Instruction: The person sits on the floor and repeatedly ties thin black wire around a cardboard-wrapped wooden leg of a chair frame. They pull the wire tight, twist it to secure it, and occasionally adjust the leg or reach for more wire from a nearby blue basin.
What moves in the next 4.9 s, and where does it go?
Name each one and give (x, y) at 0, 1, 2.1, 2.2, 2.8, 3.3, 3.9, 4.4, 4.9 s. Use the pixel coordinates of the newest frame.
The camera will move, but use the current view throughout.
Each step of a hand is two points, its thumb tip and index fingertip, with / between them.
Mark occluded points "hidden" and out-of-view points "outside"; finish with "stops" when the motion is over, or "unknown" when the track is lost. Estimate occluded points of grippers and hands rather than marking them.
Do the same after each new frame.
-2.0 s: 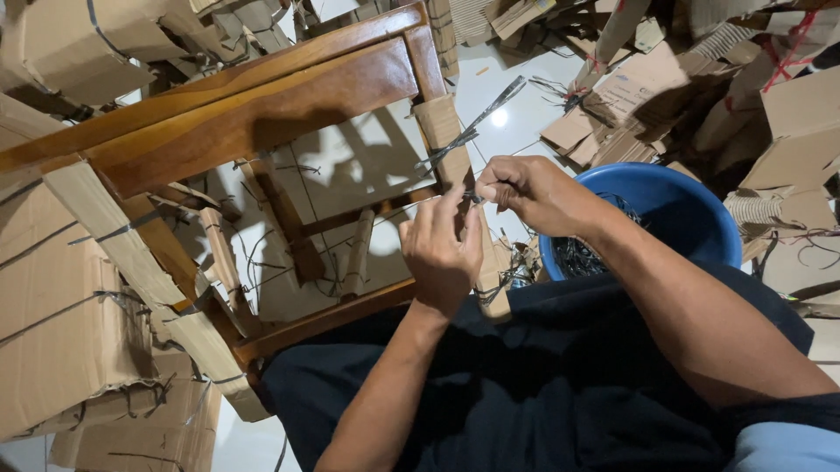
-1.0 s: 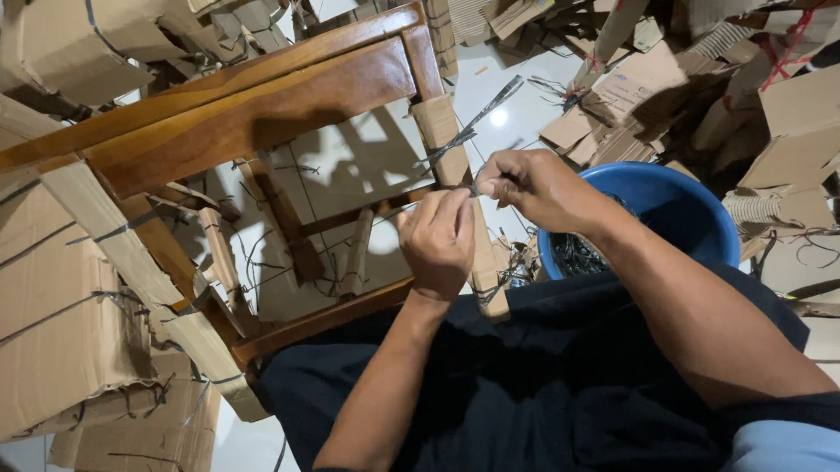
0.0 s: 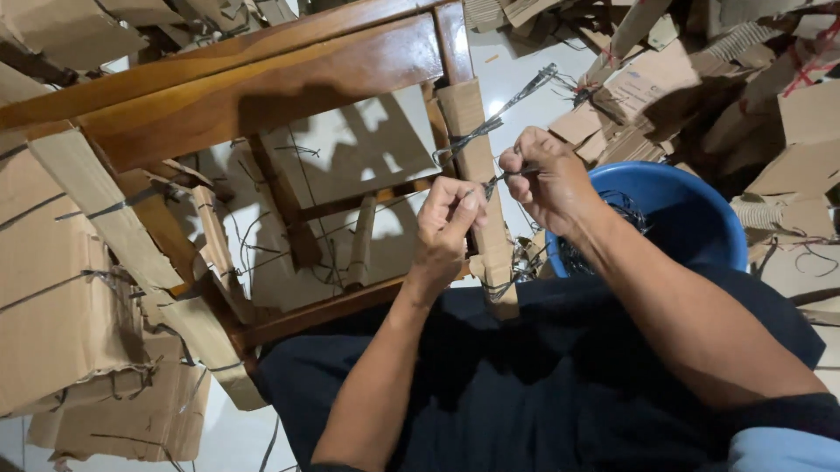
wooden chair frame: (282, 181) (300, 187) (338, 188) (343, 192) (351, 222) (350, 217) (373, 231) (370, 295) (353, 267)
thin black tie strand: (493, 181) (493, 188) (527, 172) (533, 173) (540, 172) (539, 166) (547, 179) hidden hidden
left hand: (473, 192)/(478, 204) (238, 307)/(176, 319) (282, 322)/(270, 346) (288, 322)/(269, 360) (414, 381)/(413, 409) (537, 403)/(520, 399) outside (545, 463)/(533, 435) outside/(546, 463)
right hand: (518, 142)/(525, 152) (471, 224)/(484, 202) (496, 227)/(495, 204) (502, 215)/(508, 206) (502, 212)/(526, 224) (502, 207)/(529, 223) (524, 221)/(527, 216) (524, 260)/(544, 219) (549, 318)/(556, 321)

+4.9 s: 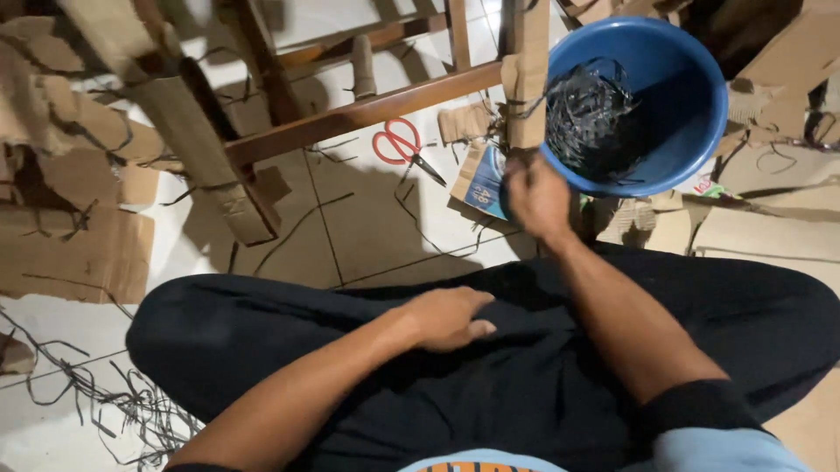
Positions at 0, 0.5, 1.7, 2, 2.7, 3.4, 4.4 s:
cardboard piece with red marks and blue print: (493, 184) (502, 183) (458, 31) (415, 45) (366, 118) stops
left hand: (494, 324)/(492, 298) (487, 300)/(486, 271) (369, 154)/(321, 100) (322, 112)/(274, 29) (389, 151)/(378, 73) (393, 147)/(388, 78) (302, 130)/(299, 123)
right hand: (518, 170)/(524, 175) (509, 203)/(507, 204) (498, 66)/(495, 37) (464, 99)/(452, 114) (425, 150)/(412, 156) (403, 147)/(387, 165) (448, 118)/(436, 75)

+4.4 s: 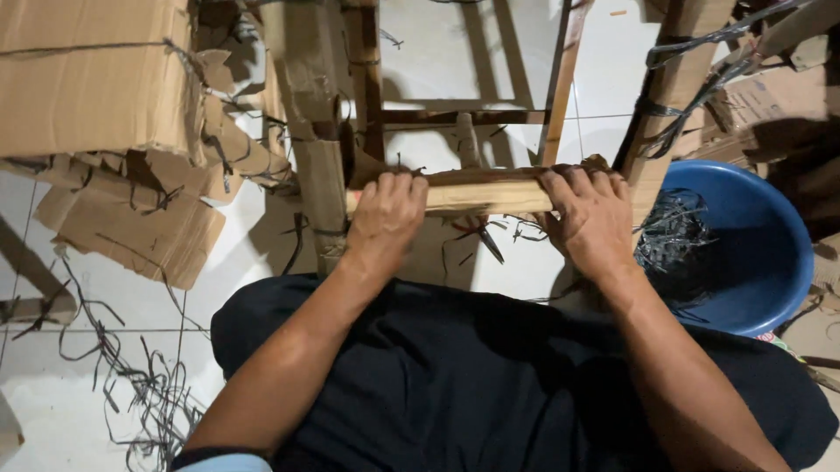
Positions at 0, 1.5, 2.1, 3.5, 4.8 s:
left hand: (414, 195)/(415, 189) (532, 197)/(534, 197) (559, 213)/(547, 189) (500, 205)/(507, 183) (524, 188)/(529, 186)
right hand: (544, 216)/(547, 177) (558, 211)/(569, 193) (578, 236)/(568, 161) (577, 201)/(580, 177) (559, 199)/(568, 194)

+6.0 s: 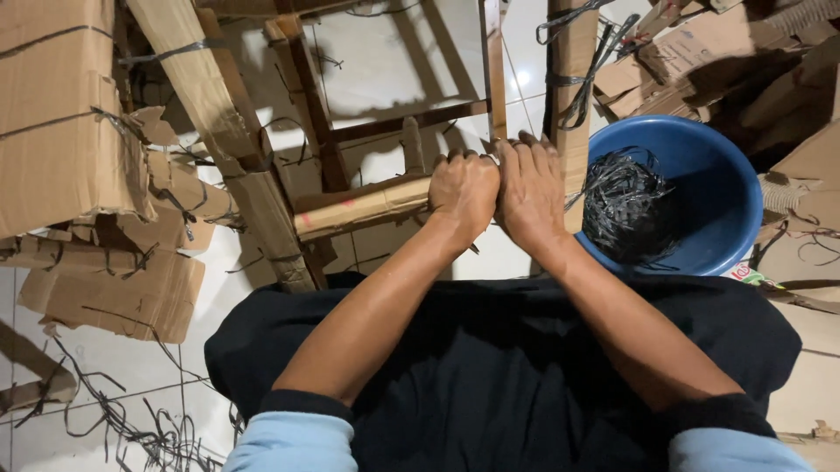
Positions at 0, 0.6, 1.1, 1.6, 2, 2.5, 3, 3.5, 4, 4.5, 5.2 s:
thin black tie strand: hidden hidden hidden hidden hidden hidden (618, 183) (712, 147) (491, 246) (509, 188) (529, 177)
left hand: (481, 185)/(482, 179) (491, 200)/(491, 173) (518, 194)/(498, 165) (520, 168)/(516, 154) (512, 180)/(501, 176) (510, 173)/(492, 177) (504, 179)/(495, 177) (511, 172)/(502, 171) (506, 162)/(504, 172) (516, 156)/(505, 147) (524, 169)/(533, 167)
right hand: (506, 166)/(501, 145) (531, 172)/(526, 183) (525, 148)/(511, 156) (527, 156)/(515, 174) (523, 168)/(512, 193) (666, 177)/(667, 159) (618, 183)/(620, 179) (714, 114)/(723, 114) (490, 255)/(486, 258) (501, 192)/(499, 182) (541, 184)/(534, 205)

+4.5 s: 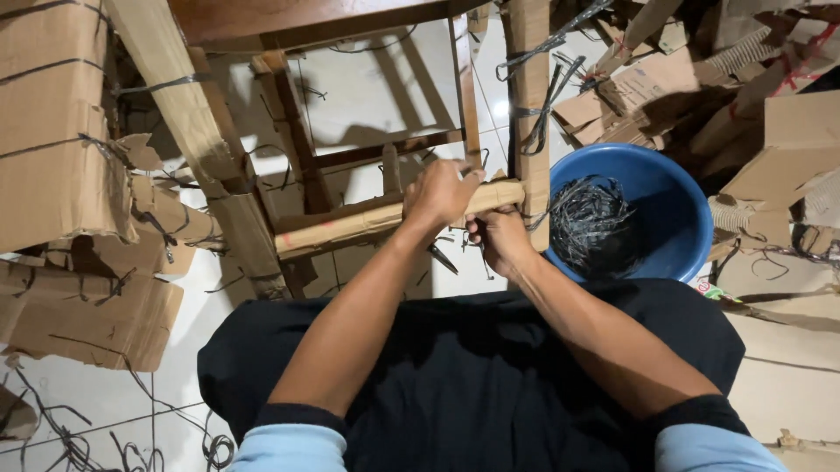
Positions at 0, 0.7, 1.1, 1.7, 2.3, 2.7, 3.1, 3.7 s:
thin black tie strand: (478, 210) (493, 198) (492, 187) (495, 185) (486, 178) (480, 191) (467, 192) (481, 197)
left hand: (481, 180)/(472, 172) (489, 191)/(497, 190) (491, 209)/(490, 215) (491, 194)/(487, 213) (485, 183)/(483, 200) (483, 186)/(480, 193) (476, 191)/(481, 185) (475, 185)/(479, 191)
right hand: (472, 214)/(470, 204) (503, 204)/(497, 223) (501, 181)/(500, 204) (505, 186)/(502, 178) (496, 205)/(491, 186) (494, 194)/(495, 200) (480, 197)/(489, 188) (483, 191)/(482, 207)

